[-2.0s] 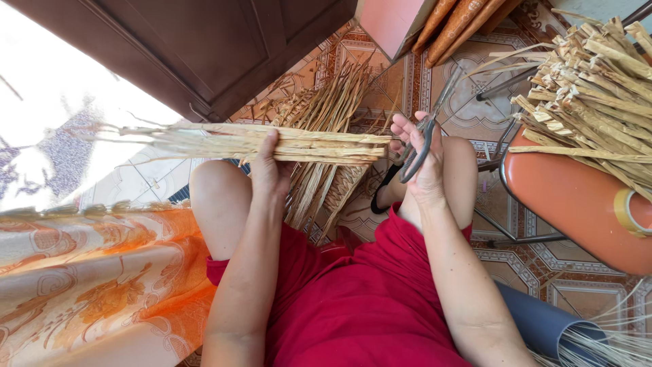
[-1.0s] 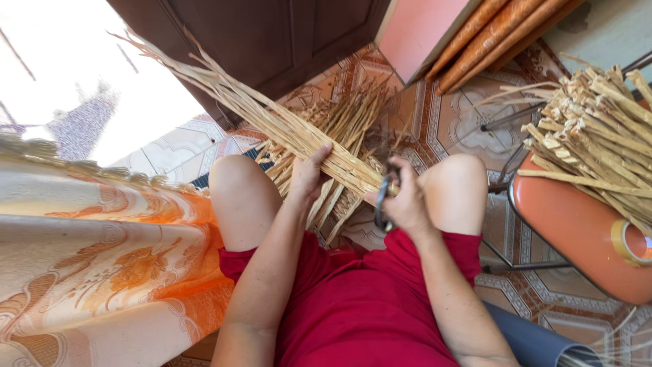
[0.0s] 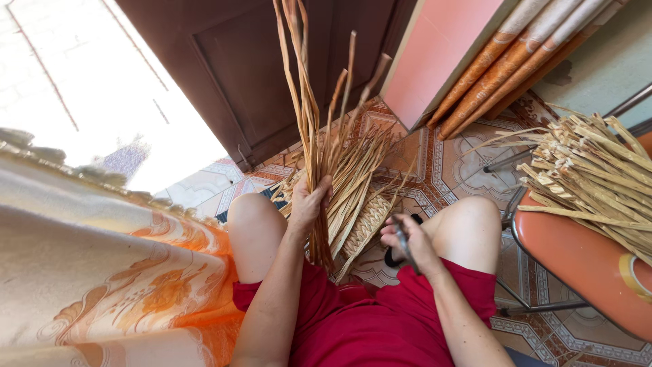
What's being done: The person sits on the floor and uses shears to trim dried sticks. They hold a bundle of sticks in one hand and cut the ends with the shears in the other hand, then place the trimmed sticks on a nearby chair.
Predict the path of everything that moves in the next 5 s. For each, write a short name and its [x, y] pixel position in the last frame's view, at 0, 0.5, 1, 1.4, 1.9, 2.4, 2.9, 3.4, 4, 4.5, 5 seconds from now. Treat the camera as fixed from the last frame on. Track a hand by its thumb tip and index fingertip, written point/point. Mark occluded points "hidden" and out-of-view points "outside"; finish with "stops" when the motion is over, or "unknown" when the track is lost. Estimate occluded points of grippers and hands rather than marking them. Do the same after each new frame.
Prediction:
metal shears with dark handles: [398, 230] [450, 209] [451, 212] [459, 211] [459, 211] [435, 222] [439, 217] [481, 213] [478, 211] [481, 212] [490, 212]
bundle of dried sticks: [314, 153] [367, 161] [366, 168] [373, 166] [381, 170] [385, 168] [384, 179] [403, 188] [403, 193] stops
left hand: [329, 176]/[329, 180] [361, 206]/[357, 209] [364, 206]/[361, 208] [366, 207]/[364, 208] [367, 214]/[367, 215] [367, 213]/[369, 209] [368, 206]/[362, 223] [372, 212]/[359, 229] [370, 216]/[358, 231] stops
right hand: [382, 237]/[387, 223] [434, 216]/[436, 205] [435, 216]/[437, 209] [438, 215]/[444, 209] [440, 214]/[446, 209] [417, 225]/[423, 221] [422, 222]/[428, 218] [460, 213]/[469, 202] [455, 214]/[467, 206] [457, 218]/[472, 205] [466, 216]/[481, 202]

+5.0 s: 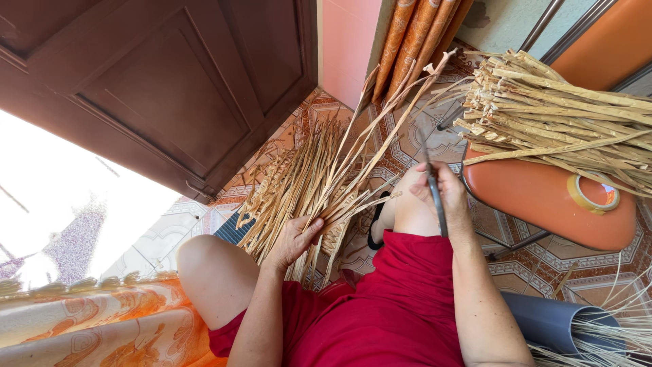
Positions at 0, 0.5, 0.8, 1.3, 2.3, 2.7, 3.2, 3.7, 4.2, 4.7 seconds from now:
metal shears with dark handles: [431, 177] [431, 175] [431, 176] [427, 181] [431, 176] [436, 171] [441, 168] [435, 168] [414, 178] [324, 215]
bundle of dried sticks: [351, 183] [357, 189] [359, 192] [359, 193] [339, 186] [353, 192] [344, 201] [349, 217] [315, 187] [268, 186]
left hand: [322, 220]/[316, 237] [330, 227]/[328, 222] [333, 228]/[331, 221] [333, 227]/[329, 219] [319, 218]/[314, 227] [327, 226]/[325, 222] [327, 226]/[323, 228] [334, 235]/[333, 236] [319, 216]/[318, 218] [288, 197]/[297, 197]
right hand: [410, 188]/[420, 170] [411, 190]/[418, 174] [410, 188]/[419, 177] [406, 195]/[416, 170] [410, 182]/[417, 170] [415, 178]/[422, 173] [423, 172]/[424, 170] [419, 177]/[419, 171] [400, 182]/[399, 179] [305, 244]/[313, 213]

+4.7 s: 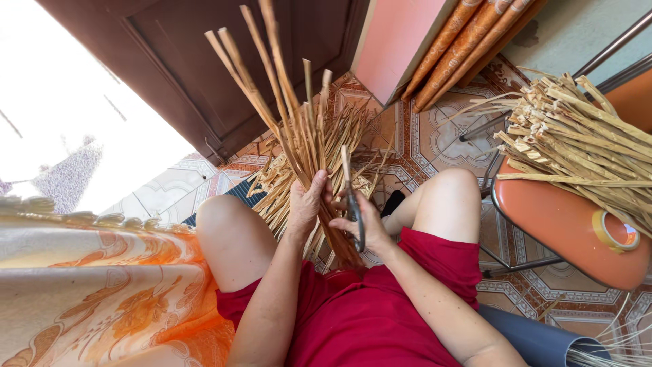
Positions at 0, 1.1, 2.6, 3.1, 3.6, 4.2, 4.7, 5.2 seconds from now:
metal shears with dark handles: [351, 199] [417, 154] [604, 150] [621, 158] [575, 164] [414, 131] [408, 128] [407, 129]
bundle of dried sticks: [304, 158] [384, 134] [621, 139] hidden hidden hidden hidden hidden
left hand: [323, 173]/[331, 175] [375, 206]/[373, 200] [345, 187]/[344, 182] [341, 180]/[341, 177] [292, 170]/[295, 166] [328, 229]/[330, 220] [335, 223]/[339, 207] [312, 229]/[304, 208]
right hand: [329, 223]/[340, 194] [391, 162]/[401, 150] [631, 130]/[622, 135] [643, 137]/[626, 146] [597, 137]/[588, 146] [401, 134]/[404, 126] [397, 135]/[399, 127] [396, 136]/[399, 129]

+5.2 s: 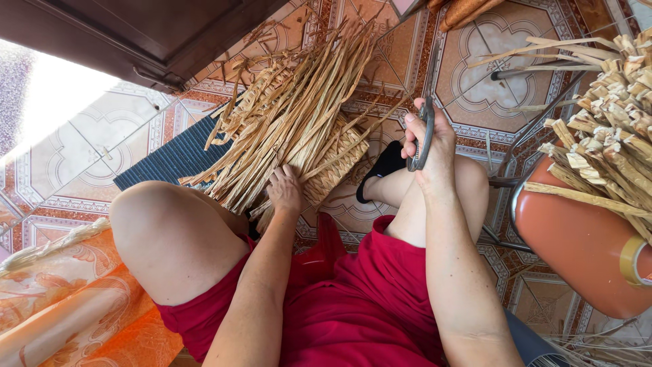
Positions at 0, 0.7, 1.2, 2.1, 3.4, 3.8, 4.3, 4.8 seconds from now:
bundle of dried sticks: hidden [303, 122] [279, 126] [247, 106] [309, 133] [315, 125] [342, 116] [272, 115]
left hand: [289, 193]/[282, 167] [296, 168]/[293, 155] [282, 155]/[277, 151] [253, 141]/[254, 141] [322, 171]/[308, 164] [320, 164]/[311, 160] [344, 156]/[346, 151] [350, 144]/[351, 139]

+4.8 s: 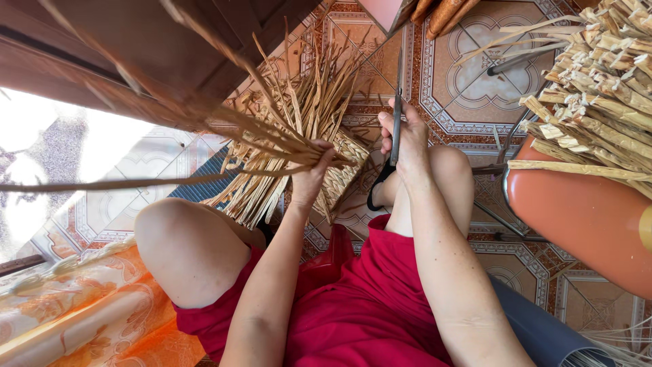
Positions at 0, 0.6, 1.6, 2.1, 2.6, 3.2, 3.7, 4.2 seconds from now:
metal shears with dark handles: [397, 104] [400, 104] [331, 207] [345, 219] [332, 208] [335, 221] [359, 194] [397, 185]
bundle of dried sticks: [260, 133] [256, 97] [226, 142] [222, 148] [239, 153] [255, 133] [230, 148] [294, 164]
left hand: [333, 150]/[334, 146] [331, 140]/[336, 140] [289, 171]/[295, 170] [221, 165]/[241, 151] [244, 162]/[267, 150] [261, 159]/[276, 148] [240, 172]/[267, 167] [286, 199]/[308, 200]
right hand: [383, 116]/[390, 101] [386, 114]/[392, 101] [317, 222]/[329, 185] [328, 235]/[331, 201] [313, 227]/[317, 195] [312, 237]/[314, 207] [338, 204]/[343, 184] [369, 200]/[382, 174]

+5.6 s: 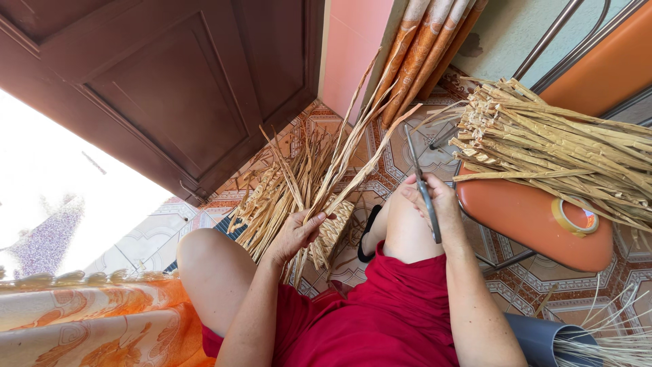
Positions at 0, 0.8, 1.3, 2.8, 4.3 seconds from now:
metal shears with dark handles: [422, 183] [431, 184] [418, 197] [441, 182] [439, 181]
bundle of dried sticks: [326, 189] [330, 194] [329, 199] [335, 202] [344, 206]
left hand: [324, 214]/[333, 219] [325, 217]/[337, 225] [325, 219]/[339, 229] [330, 225]/[332, 242] [331, 232]/[323, 251]
right hand: [402, 192]/[408, 182] [409, 193]/[415, 183] [397, 204]/[403, 190] [419, 187]/[427, 173] [420, 186]/[424, 173]

